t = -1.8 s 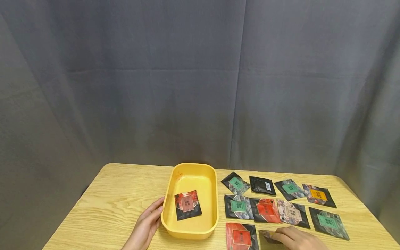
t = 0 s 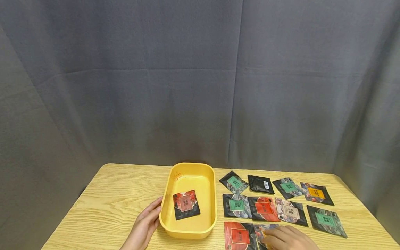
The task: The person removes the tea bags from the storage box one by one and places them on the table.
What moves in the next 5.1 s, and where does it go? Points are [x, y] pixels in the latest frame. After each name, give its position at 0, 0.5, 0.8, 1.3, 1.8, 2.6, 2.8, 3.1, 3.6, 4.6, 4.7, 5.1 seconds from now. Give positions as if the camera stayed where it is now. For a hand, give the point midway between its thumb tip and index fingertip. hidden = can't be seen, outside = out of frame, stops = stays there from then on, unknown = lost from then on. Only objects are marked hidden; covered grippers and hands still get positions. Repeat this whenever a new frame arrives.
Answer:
right hand: [258, 243] [250, 230] [241, 229] [222, 219] [213, 212] [195, 205] [191, 204] [186, 203] [186, 205] [184, 201] [184, 199] [185, 196]

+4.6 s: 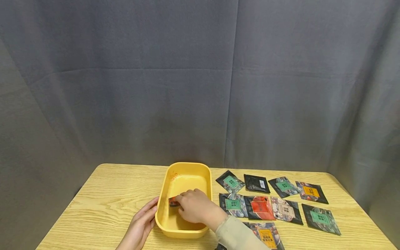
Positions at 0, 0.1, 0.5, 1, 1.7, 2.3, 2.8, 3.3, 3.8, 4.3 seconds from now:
red and black tea bag with pink label: [178, 202] [177, 201] [177, 200] [178, 202] [187, 207] [204, 210] [221, 214] [242, 215] [260, 220] [280, 225]
right hand: [180, 201] [180, 199] [181, 196] [183, 196] [193, 200] [207, 204] [223, 210] [242, 214] [260, 219] [277, 226]

